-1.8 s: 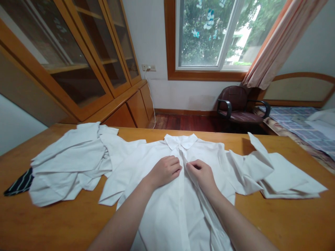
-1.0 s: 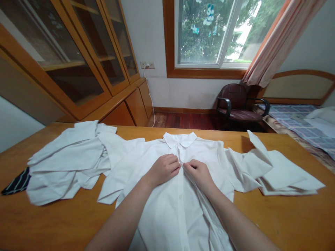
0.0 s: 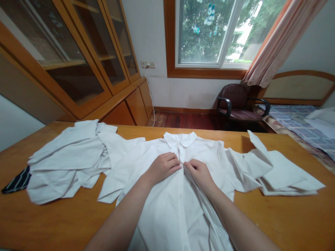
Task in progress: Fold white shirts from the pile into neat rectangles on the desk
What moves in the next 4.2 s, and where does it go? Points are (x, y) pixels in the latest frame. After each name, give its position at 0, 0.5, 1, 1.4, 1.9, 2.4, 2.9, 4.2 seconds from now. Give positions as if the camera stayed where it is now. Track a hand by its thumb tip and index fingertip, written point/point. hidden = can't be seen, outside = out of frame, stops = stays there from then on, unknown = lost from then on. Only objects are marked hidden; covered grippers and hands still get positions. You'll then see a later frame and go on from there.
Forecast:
right hand: (186, 163)/(188, 173) (185, 164)/(184, 172) (184, 166)/(181, 167) stops

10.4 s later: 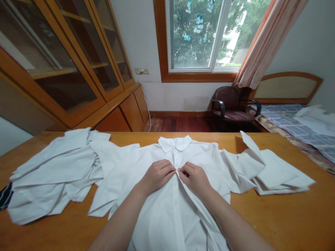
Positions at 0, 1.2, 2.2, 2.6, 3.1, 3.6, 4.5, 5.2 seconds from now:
white short-sleeved button-up shirt: (176, 199) (175, 198) (175, 199) (175, 199) (178, 199) (180, 203) (179, 186) (178, 187)
left hand: (174, 172)/(175, 173) (173, 171)/(175, 172) (174, 171)/(174, 172) (173, 170)/(174, 171) (169, 165)/(172, 161) (159, 188)/(159, 173) (163, 166)/(162, 154) (163, 165)/(162, 153)
right hand: (180, 171)/(180, 176) (180, 171)/(177, 173) (180, 171)/(178, 175) (186, 165)/(184, 168) (190, 161)/(187, 162) (208, 186)/(203, 173) (202, 176)/(201, 175) (199, 229)/(208, 236)

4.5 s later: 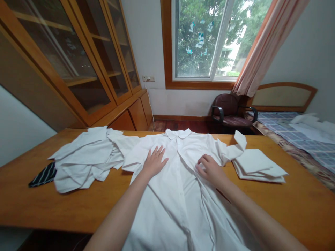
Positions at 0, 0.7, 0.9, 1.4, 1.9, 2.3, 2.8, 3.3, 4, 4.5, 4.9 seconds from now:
left hand: (167, 159)/(165, 149) (167, 158)/(165, 148) (167, 158)/(166, 148) (166, 158)/(165, 149) (175, 156)/(178, 157) (174, 164)/(176, 165) (175, 170)/(177, 169) (175, 167)/(177, 171) (178, 165)/(179, 168) stops
right hand: (198, 166)/(198, 165) (193, 198)/(200, 204) (184, 184)/(190, 191) (179, 166)/(182, 168) (181, 171)/(184, 170) (181, 172)/(184, 171) (187, 170)/(185, 171) (186, 168)/(185, 171) (184, 165)/(183, 168) stops

